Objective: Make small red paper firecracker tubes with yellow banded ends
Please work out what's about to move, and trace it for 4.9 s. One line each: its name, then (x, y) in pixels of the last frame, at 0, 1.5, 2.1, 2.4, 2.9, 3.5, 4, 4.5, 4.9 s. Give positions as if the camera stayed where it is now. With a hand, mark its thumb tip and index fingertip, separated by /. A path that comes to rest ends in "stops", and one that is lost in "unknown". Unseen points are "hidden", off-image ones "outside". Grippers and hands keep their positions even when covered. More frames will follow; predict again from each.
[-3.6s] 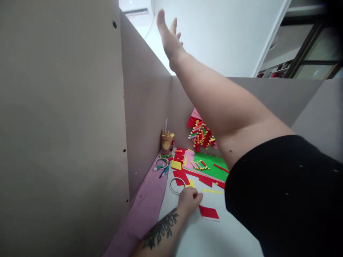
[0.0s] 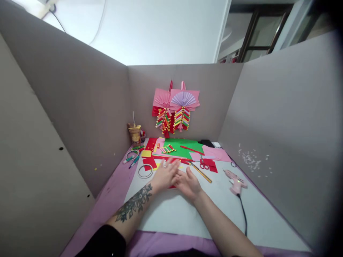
small red paper rectangle: (172, 186) (171, 186) (172, 170) (173, 171) (173, 171) (172, 169) (172, 170) (174, 170) (173, 166)
left hand: (177, 179)/(179, 167) (170, 191)/(169, 184) (169, 174)/(165, 175) (171, 176)/(167, 177) (170, 175)/(166, 177) (168, 174)/(164, 176) (170, 173)/(167, 174) (170, 177)/(168, 176) (170, 174)/(166, 169)
right hand: (186, 167)/(174, 173) (176, 187)/(174, 183) (181, 169)/(179, 173) (178, 172)/(179, 176) (180, 170)/(181, 173) (184, 169)/(184, 173) (180, 172)/(181, 173) (181, 171)/(183, 173) (174, 176)/(172, 176)

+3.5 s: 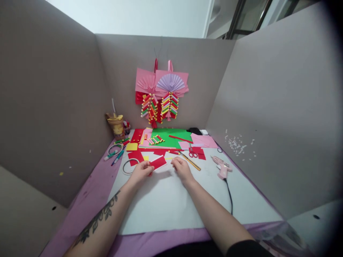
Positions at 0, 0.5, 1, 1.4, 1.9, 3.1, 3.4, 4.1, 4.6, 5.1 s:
left hand: (154, 168)/(150, 171) (156, 168)/(153, 169) (157, 171)/(155, 170) (157, 168)/(152, 162) (157, 168)/(152, 161) (158, 168)/(153, 162) (160, 169)/(155, 161) (157, 167)/(152, 159) (158, 169)/(155, 159) (157, 171)/(156, 162)
right hand: (172, 160)/(172, 164) (168, 165)/(169, 166) (169, 163)/(170, 165) (161, 170)/(159, 170) (161, 169)/(159, 170) (160, 168)/(162, 170) (163, 168)/(161, 166) (162, 169)/(160, 169) stops

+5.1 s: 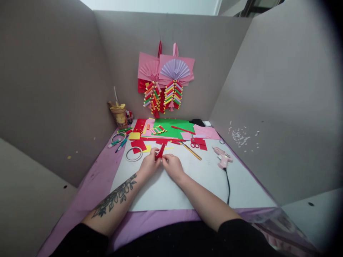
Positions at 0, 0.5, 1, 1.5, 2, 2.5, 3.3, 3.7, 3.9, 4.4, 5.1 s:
left hand: (159, 159)/(158, 150) (159, 159)/(158, 151) (160, 160)/(159, 152) (159, 160)/(160, 153) (159, 159)/(159, 151) (159, 160)/(161, 152) (159, 159)/(159, 150) (155, 155)/(154, 150) (156, 155)/(158, 154) (155, 154)/(154, 148) (153, 152)/(150, 148)
right hand: (164, 159)/(161, 159) (164, 159)/(160, 160) (164, 160)/(161, 162) (164, 161)/(161, 164) (163, 160)/(160, 162) (164, 161)/(162, 165) (166, 159)/(164, 162) (184, 145)/(182, 148) (171, 152)/(170, 147) (164, 156)/(162, 155) (174, 147)/(161, 152)

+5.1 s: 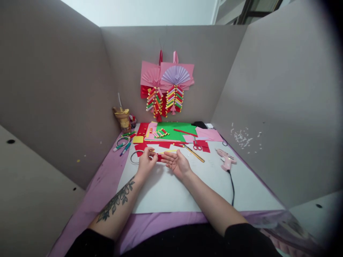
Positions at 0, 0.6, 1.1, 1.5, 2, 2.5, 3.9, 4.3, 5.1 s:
small red paper rectangle: (160, 158) (163, 160) (163, 159) (163, 159) (163, 158) (163, 158) (168, 153) (167, 150) (168, 149)
left hand: (157, 155)/(154, 151) (162, 161)/(161, 155) (162, 161)/(163, 157) (162, 160)/(161, 156) (161, 161)/(162, 157) (161, 161)/(162, 157) (163, 156)/(162, 154) (160, 155)/(163, 153) (160, 150)/(160, 152)
right hand: (177, 149)/(164, 154) (166, 161)/(163, 160) (167, 161)/(163, 161) (166, 160)/(163, 160) (166, 160)/(163, 160) (166, 160)/(163, 160) (174, 154)/(174, 151) (175, 154)/(175, 152) (173, 151)/(173, 149)

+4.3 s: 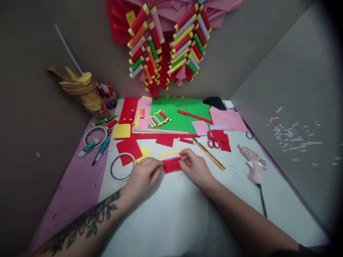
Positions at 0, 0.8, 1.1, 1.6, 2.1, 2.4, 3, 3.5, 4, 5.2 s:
thin yellow paper strip: (166, 155) (168, 151) (179, 158) (186, 156) (178, 167) (175, 168) stops
left hand: (159, 167)/(162, 164) (158, 157)/(158, 159) (166, 164)/(165, 167) (165, 167)/(169, 169) stops
right hand: (181, 162)/(180, 157) (178, 158)/(178, 153) (177, 158)/(179, 160) (183, 158)/(187, 159) (176, 168)/(180, 163) (174, 169)/(177, 169) (173, 169)/(177, 170) (174, 170)/(178, 171) (174, 169)/(177, 171) (186, 166)/(185, 163)

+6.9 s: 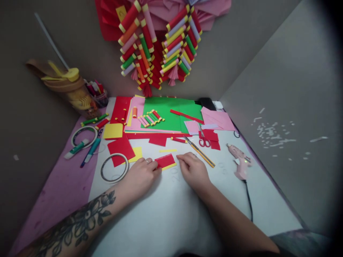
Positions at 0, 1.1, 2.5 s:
thin yellow paper strip: (169, 151) (164, 155) (164, 160)
left hand: (157, 174)/(158, 173) (154, 157)/(155, 161) (159, 166)/(160, 167)
right hand: (182, 161)/(176, 157) (169, 155)/(170, 156) (166, 156)/(172, 156)

